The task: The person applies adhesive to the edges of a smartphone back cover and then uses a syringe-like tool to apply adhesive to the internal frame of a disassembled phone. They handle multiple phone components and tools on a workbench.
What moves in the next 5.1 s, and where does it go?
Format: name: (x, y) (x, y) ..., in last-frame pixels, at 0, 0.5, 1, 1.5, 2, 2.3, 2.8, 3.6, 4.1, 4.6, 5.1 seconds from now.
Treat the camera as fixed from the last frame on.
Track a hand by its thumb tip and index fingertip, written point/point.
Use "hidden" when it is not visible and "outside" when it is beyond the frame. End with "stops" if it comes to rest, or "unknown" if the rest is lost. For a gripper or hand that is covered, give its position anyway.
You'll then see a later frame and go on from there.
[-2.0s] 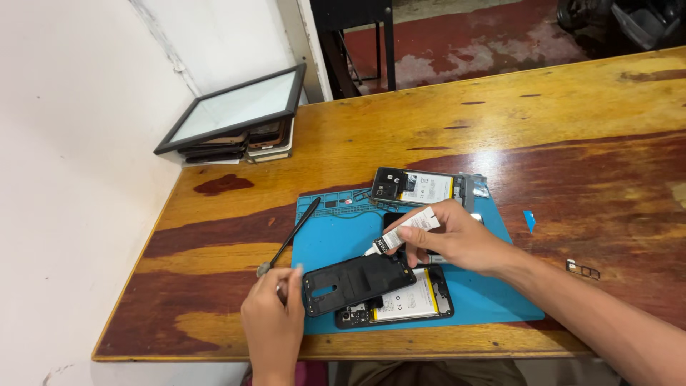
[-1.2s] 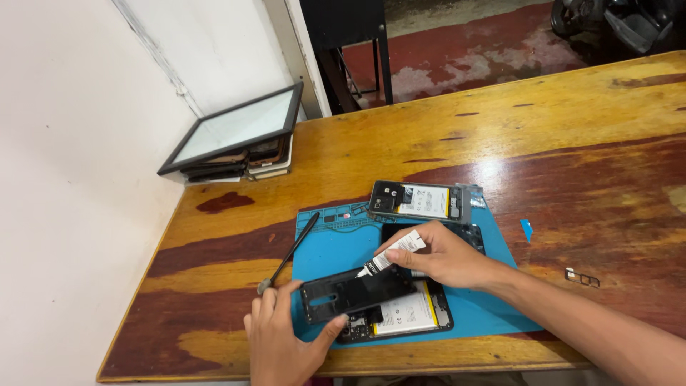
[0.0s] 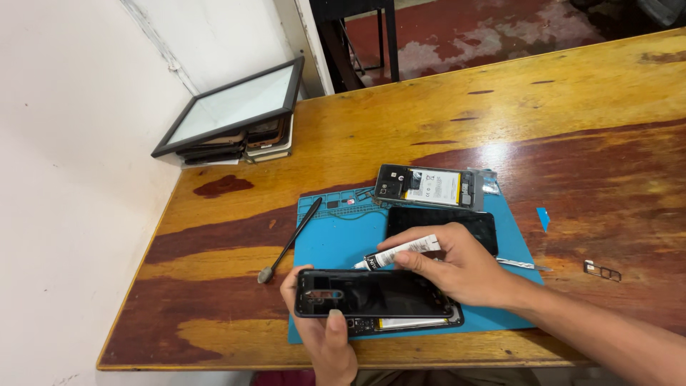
left hand: (337, 309)/(311, 271) (350, 312)/(336, 263) (342, 316)/(331, 268) (342, 314)/(331, 268) (339, 311)/(323, 263) (339, 317)/(325, 271) (348, 312)/(332, 268) stops

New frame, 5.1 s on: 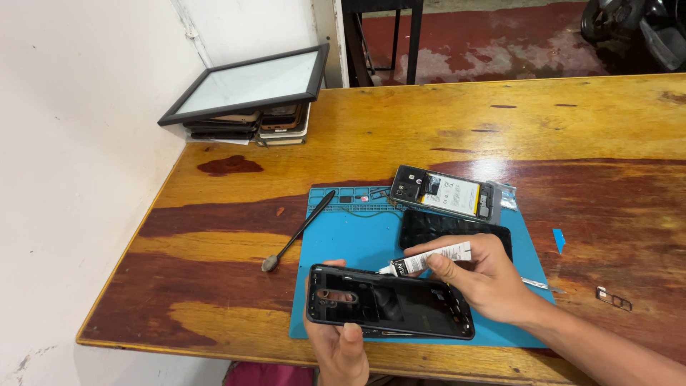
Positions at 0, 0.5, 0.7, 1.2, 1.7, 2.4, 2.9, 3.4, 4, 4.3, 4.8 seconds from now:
black phone back cover: (390, 302) (393, 304) (393, 305) (394, 308) (394, 308) (394, 308) (384, 318) (361, 326) (403, 332) (408, 329) (363, 324)
white adhesive tube: (429, 258) (426, 265) (427, 267) (427, 270) (428, 270) (430, 270) (446, 243) (469, 199) (428, 243) (430, 238) (460, 202)
left hand: (354, 322)/(342, 266) (363, 326)/(347, 268) (363, 328)/(346, 268) (364, 331)/(349, 271) (362, 330)/(347, 273) (366, 329)/(350, 272) (360, 327)/(348, 269) (315, 316)/(354, 271) (367, 278)/(414, 289) (376, 273)/(413, 287) (320, 250)/(375, 253)
right hand: (427, 261)/(410, 255) (424, 268)/(408, 259) (425, 270)/(408, 259) (424, 273)/(409, 261) (425, 273)/(409, 261) (427, 274)/(411, 262) (453, 240)/(428, 241) (481, 195)/(469, 200) (417, 283)/(410, 283) (422, 282)/(415, 280) (432, 231)/(430, 238)

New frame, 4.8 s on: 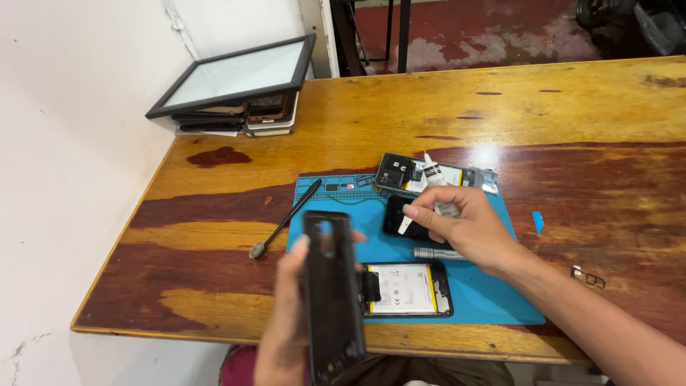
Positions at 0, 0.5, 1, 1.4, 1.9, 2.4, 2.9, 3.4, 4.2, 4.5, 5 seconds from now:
black phone back cover: (333, 297) (298, 265) (306, 265) (312, 263) stops
white adhesive tube: (438, 186) (440, 183) (442, 183) (422, 213) (379, 244) (376, 267) (378, 271) (381, 272) (381, 272) (392, 275) (400, 268)
small white tube cap: (405, 224) (406, 225) (406, 225) (395, 256) (406, 290) (428, 244) (418, 226) (424, 228) (424, 229) (428, 233) (423, 247)
left hand: (300, 232)/(355, 235) (265, 225)/(300, 227) (285, 229)/(282, 233) (348, 249)/(338, 228) (377, 238)/(379, 233) (394, 259)/(383, 234) (391, 264)/(391, 237) (395, 265)/(395, 240) (395, 267)/(396, 240) (403, 271)/(404, 246) (416, 268)/(405, 245)
right hand: (411, 214)/(410, 221) (412, 212)/(411, 220) (411, 213)/(410, 219) (396, 249)/(396, 253) (406, 280)/(411, 277) (412, 225)/(399, 224) (416, 228)/(408, 229) (419, 229)/(412, 233) (418, 231)/(411, 235) (425, 243)/(415, 241) (419, 254)/(422, 250)

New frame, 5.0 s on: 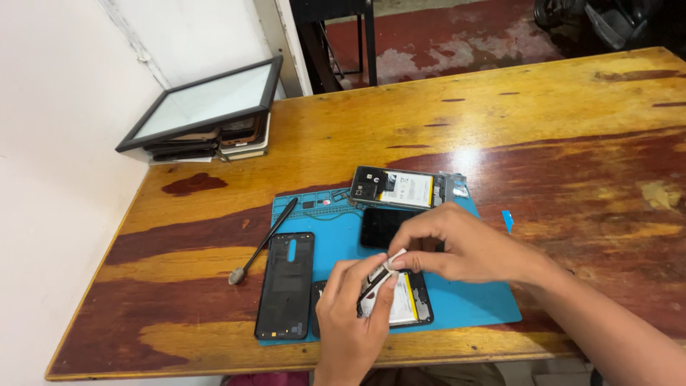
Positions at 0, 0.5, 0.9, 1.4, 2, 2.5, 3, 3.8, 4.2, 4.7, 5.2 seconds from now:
black phone back cover: (285, 285) (285, 285) (285, 285) (285, 285) (287, 283) (218, 282) (220, 292) (359, 285) (360, 287) (352, 279) (354, 275)
white adhesive tube: (376, 281) (370, 283) (378, 263) (510, 208) (509, 232) (508, 234) (511, 235) (514, 243) stops
small white tube cap: (397, 257) (393, 256) (462, 221) (533, 183) (512, 197) (501, 201) (485, 208) (488, 216) stops
left hand: (392, 278)/(380, 257) (395, 283)/(369, 254) (379, 274)/(372, 250) (311, 325)/(231, 289) (292, 292)/(253, 277) (218, 290)/(208, 279) (232, 284)/(209, 273) (360, 294)/(345, 275) (365, 306)/(347, 279) (357, 290)/(345, 275) (367, 297)/(349, 278)
right hand: (392, 265)/(396, 261) (390, 249)/(408, 263) (388, 243)/(421, 266) (530, 186)/(535, 188) (510, 205)/(503, 202) (493, 210)/(495, 196) (488, 222)/(486, 199) (474, 284)/(466, 275) (464, 292)/(462, 283) (412, 259)/(405, 246) (408, 258)/(403, 255)

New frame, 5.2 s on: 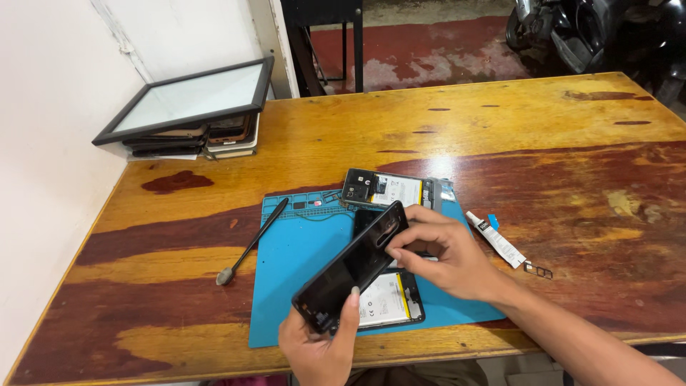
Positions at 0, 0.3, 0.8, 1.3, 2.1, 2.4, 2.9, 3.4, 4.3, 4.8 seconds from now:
black phone back cover: (350, 267) (349, 284) (348, 288) (347, 287) (355, 295) stops
left hand: (354, 295)/(335, 277) (360, 301)/(359, 282) (358, 310)/(337, 294) (353, 308)/(339, 294) (360, 320)/(324, 310) (360, 319)/(330, 307) (360, 318)/(343, 307) (362, 318)/(326, 309) (362, 317)/(351, 306) (366, 314)/(359, 306)
right hand: (395, 257)/(389, 254) (390, 277)/(382, 273) (387, 291)/(379, 287) (393, 283)/(386, 267) (389, 309)/(387, 292) (391, 309)/(387, 294) (389, 310)/(389, 296) stops

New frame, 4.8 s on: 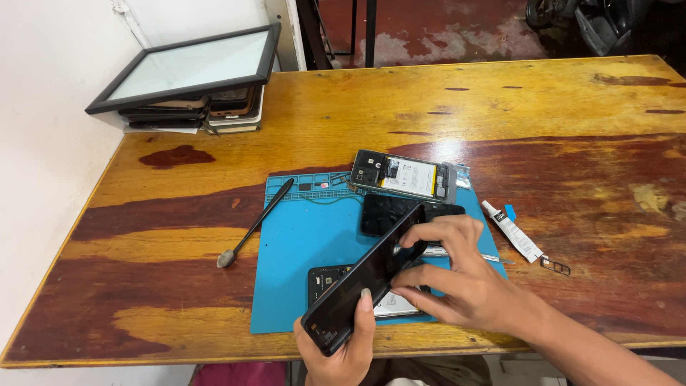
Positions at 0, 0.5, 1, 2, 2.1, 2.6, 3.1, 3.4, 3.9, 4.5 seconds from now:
left hand: (372, 300)/(365, 292) (369, 301)/(364, 293) (371, 302)/(356, 290) (367, 300)/(349, 289) (368, 301)/(350, 288) (367, 300)/(355, 286) (365, 300)/(340, 279) (356, 291)/(343, 278) (366, 292)/(357, 279) (374, 301)/(366, 290)

